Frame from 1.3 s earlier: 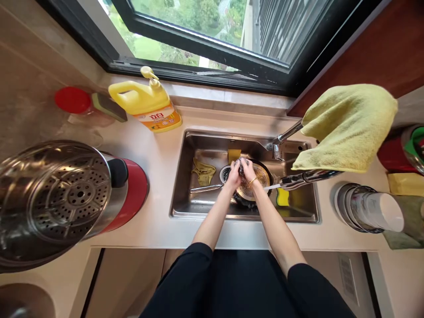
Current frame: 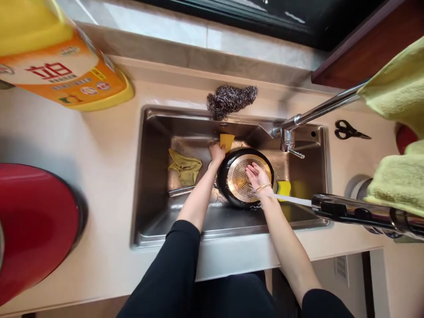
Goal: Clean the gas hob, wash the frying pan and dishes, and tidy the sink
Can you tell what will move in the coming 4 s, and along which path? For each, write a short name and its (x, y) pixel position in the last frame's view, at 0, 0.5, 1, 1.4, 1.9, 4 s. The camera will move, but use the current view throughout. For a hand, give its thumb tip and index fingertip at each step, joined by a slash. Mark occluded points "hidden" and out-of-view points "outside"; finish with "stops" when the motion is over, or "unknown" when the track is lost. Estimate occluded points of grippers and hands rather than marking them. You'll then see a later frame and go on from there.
plain yellow sponge: (227, 141) (245, 175) (260, 163) (260, 181) (247, 147) (261, 110)
green and yellow scouring sponge: (284, 189) (284, 189) (284, 189) (284, 189) (284, 189) (230, 176)
left hand: (227, 145)/(226, 144) (239, 196)/(235, 175) (238, 193)/(218, 169) (237, 193)/(217, 170) (236, 192)/(217, 170) (213, 173)/(208, 181)
right hand: (253, 165)/(252, 164) (249, 181)/(252, 169) (255, 168)/(254, 158) (256, 188)/(254, 178) (251, 152)/(255, 142) (234, 187)/(227, 176)

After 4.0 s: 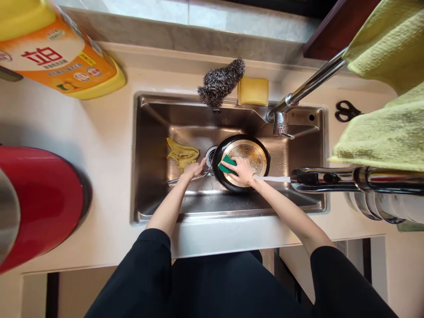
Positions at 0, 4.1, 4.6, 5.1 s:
large black frying pan: (242, 163) (237, 168) (237, 169) (219, 159)
green and yellow scouring sponge: (228, 164) (243, 161) (238, 189) (271, 166)
left hand: (209, 160)/(205, 169) (221, 203)/(216, 206) (221, 205)/(218, 206) (197, 212)/(196, 206)
right hand: (229, 173)/(222, 162) (242, 157)/(244, 153) (231, 191)/(225, 184) (231, 173)/(228, 177)

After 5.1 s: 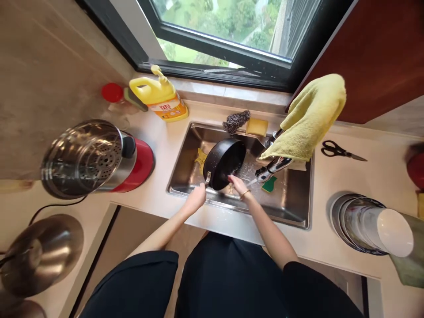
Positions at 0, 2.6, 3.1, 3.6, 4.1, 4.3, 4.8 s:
large black frying pan: (225, 163) hidden hidden outside outside outside outside
left hand: (204, 192)/(204, 190) outside unknown
right hand: (230, 173)/(228, 177) outside unknown

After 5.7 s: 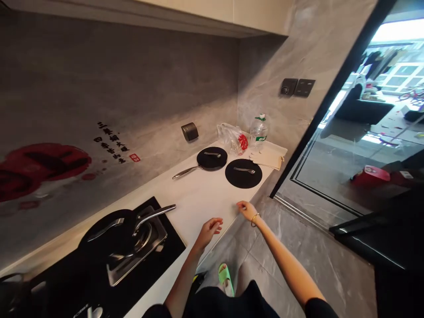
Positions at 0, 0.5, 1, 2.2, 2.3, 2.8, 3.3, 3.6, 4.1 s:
large black pan lid: (243, 173) (244, 171) (232, 182) outside outside outside outside hidden hidden
left hand: (221, 222)/(222, 220) (235, 185)/(235, 188) (221, 196)/(215, 196) unknown
right hand: (240, 207)/(236, 205) (248, 171)/(246, 170) (233, 179)/(233, 180) outside outside outside outside unknown

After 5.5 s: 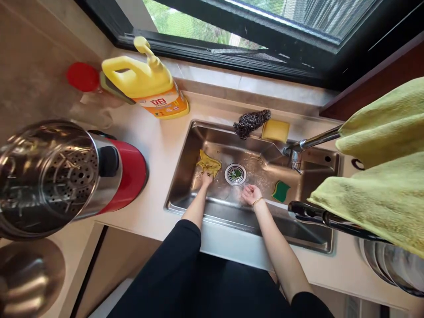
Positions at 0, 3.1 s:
small yellow dishrag: (208, 164) (257, 208)
left hand: (216, 175)/(214, 174) (255, 187)/(256, 194)
right hand: (249, 185)/(249, 185) (257, 190)/(255, 196)

